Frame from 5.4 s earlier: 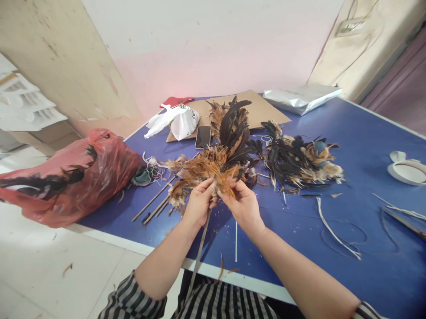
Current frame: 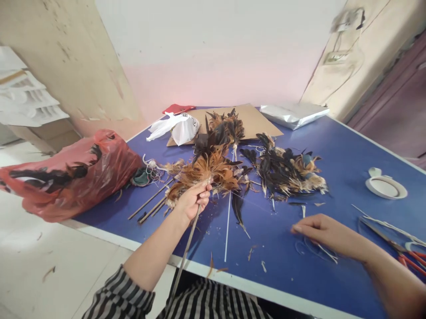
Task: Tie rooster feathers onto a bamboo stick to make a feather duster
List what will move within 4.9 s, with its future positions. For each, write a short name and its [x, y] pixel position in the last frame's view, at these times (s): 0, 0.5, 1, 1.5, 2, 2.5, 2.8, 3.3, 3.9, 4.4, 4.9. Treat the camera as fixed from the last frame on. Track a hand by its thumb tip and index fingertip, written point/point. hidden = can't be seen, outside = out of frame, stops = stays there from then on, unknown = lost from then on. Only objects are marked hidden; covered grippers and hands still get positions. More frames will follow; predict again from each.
feather duster on bamboo stick: [210, 174] [206, 171] [205, 172] [211, 179] [216, 179] [218, 182] [215, 178] [210, 178] stops
long black feather: [238, 211] [238, 211] [238, 211] [238, 211] [238, 211] [238, 211] [238, 211] [238, 211] [234, 225] [275, 180] hidden
small tuft of brown feathers: hidden hidden [218, 175] [218, 173] [223, 178] [227, 181] [225, 194] [225, 194] [225, 194] [225, 194] [221, 196]
left hand: [209, 187]/[211, 182] [202, 187]/[205, 180] [204, 188]/[208, 183] [211, 192]/[210, 192] [215, 195]/[217, 192] [216, 197]/[218, 193] [212, 194]/[213, 191] [209, 191]/[210, 188] [209, 191]/[211, 187] [210, 191]/[212, 188] [208, 189]/[209, 186]
right hand: [293, 225]/[299, 234] [228, 186]/[225, 188] [221, 188]/[220, 190] [231, 198]/[224, 195] [223, 204]/[218, 202] [232, 191]/[236, 194] [236, 195]/[239, 201] [265, 188]/[266, 191] [259, 238]/[255, 241] [294, 191]/[294, 191] [228, 199]/[238, 207]

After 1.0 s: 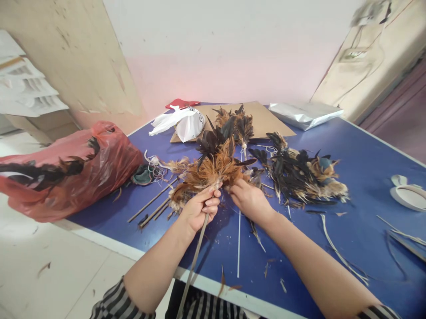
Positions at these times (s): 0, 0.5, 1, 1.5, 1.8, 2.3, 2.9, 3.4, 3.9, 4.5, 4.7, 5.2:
feather duster on bamboo stick: [217, 173] [223, 181] [228, 182] [231, 185] [227, 181] [222, 180] [223, 178] [224, 179] [222, 178] [222, 178] [226, 181] [225, 183]
long black feather: [253, 226] [253, 226] [253, 226] [253, 226] [253, 226] [253, 226] [254, 239] [304, 187] hidden hidden hidden hidden
small tuft of brown feathers: [233, 178] [240, 178] [244, 183] [246, 186] [243, 201] [243, 201] [243, 201] [243, 201] [238, 203] [267, 190] [266, 186] [238, 182]
left hand: [215, 191]/[219, 186] [222, 197]/[222, 196] [227, 200]/[229, 197] [228, 203]/[230, 198] [224, 198]/[224, 195] [219, 195]/[221, 192] [220, 195]/[222, 191] [221, 194]/[223, 191] [219, 192]/[219, 189] [220, 193]/[219, 191] [225, 196]/[224, 194] [228, 198]/[230, 195]
right hand: [233, 192]/[231, 194] [248, 206]/[241, 202] [238, 211]/[233, 209] [247, 196]/[251, 200] [252, 202]/[255, 207] [284, 194]/[283, 197] [277, 252]/[272, 255] [319, 199]/[318, 199] [241, 205]/[251, 214] [264, 192]/[266, 197] [262, 189]/[262, 191] [237, 190]/[238, 191]

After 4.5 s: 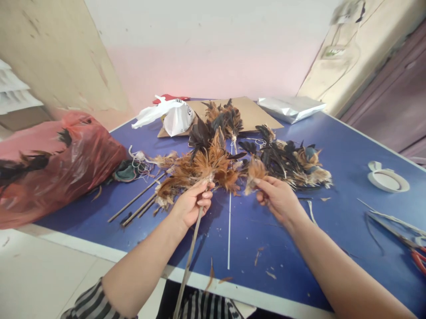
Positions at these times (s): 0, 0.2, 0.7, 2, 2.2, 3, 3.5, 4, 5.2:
feather duster on bamboo stick: [210, 168] [214, 171] [213, 173] [220, 173] [219, 173] [235, 180] [226, 195] [252, 192] [242, 161]
small tuft of brown feathers: [254, 175] [253, 168] [223, 165] [236, 174] [236, 174] hidden hidden hidden hidden
left hand: [208, 185]/[208, 182] [213, 187]/[212, 185] [216, 187]/[219, 185] [217, 190]/[215, 192] [217, 189]/[215, 192] [229, 202]/[231, 206] [210, 205]/[222, 204] [223, 211]/[229, 203] [232, 192]/[226, 188]
right hand: [252, 180]/[255, 185] [250, 176]/[251, 179] [225, 179]/[227, 181] [220, 189]/[218, 189] [221, 190]/[220, 194] [234, 198]/[231, 209] [244, 200]/[237, 208] unknown

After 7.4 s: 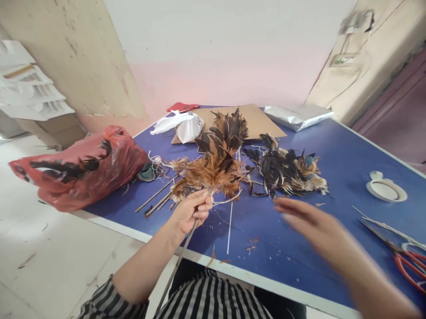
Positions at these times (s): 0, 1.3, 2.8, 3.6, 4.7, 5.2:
feather duster on bamboo stick: [213, 178] [189, 178] [214, 180] [208, 182] [221, 201] [226, 201]
left hand: [209, 197]/[209, 195] [187, 194]/[190, 188] [212, 195]/[213, 196] [204, 194]/[202, 194] [206, 210]/[214, 202] [200, 208]/[209, 203]

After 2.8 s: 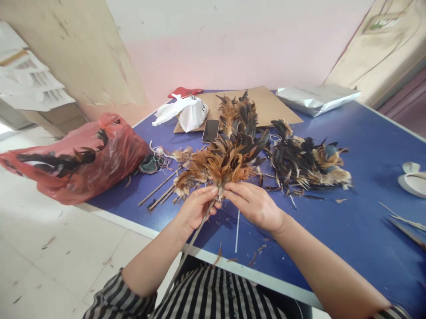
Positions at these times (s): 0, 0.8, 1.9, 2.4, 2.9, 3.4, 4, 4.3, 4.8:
feather duster on bamboo stick: [222, 175] [214, 176] [230, 199] [238, 203] [195, 152] [237, 171] [249, 178] [258, 187] [256, 194]
left hand: [220, 191]/[220, 192] [210, 189]/[208, 190] [212, 208]/[222, 199] [207, 211]/[217, 204] [192, 164]/[190, 166] [235, 185]/[231, 191] [244, 194]/[243, 194] [240, 204]/[248, 196] [230, 210]/[236, 218]
right hand: [234, 198]/[223, 195] [232, 198]/[232, 182] [254, 190]/[257, 198] unknown

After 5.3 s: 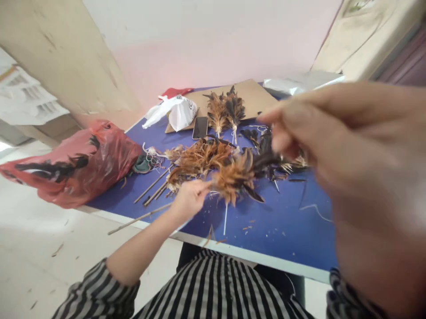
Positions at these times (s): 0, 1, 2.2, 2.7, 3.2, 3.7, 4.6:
feather duster on bamboo stick: [224, 183] [227, 167] [237, 177] [239, 178] [237, 177] stops
left hand: [209, 192]/[214, 189] [224, 182]/[220, 183] [233, 190]/[234, 187] [234, 190]/[241, 187] [236, 186]/[239, 187] [233, 182]/[236, 185] [231, 183]/[233, 184]
right hand: [287, 128]/[266, 140] [230, 185]/[227, 190] [240, 187]/[236, 189] [242, 189]/[237, 192] [247, 182]/[243, 184] [240, 184]/[234, 185] [237, 188]/[235, 185]

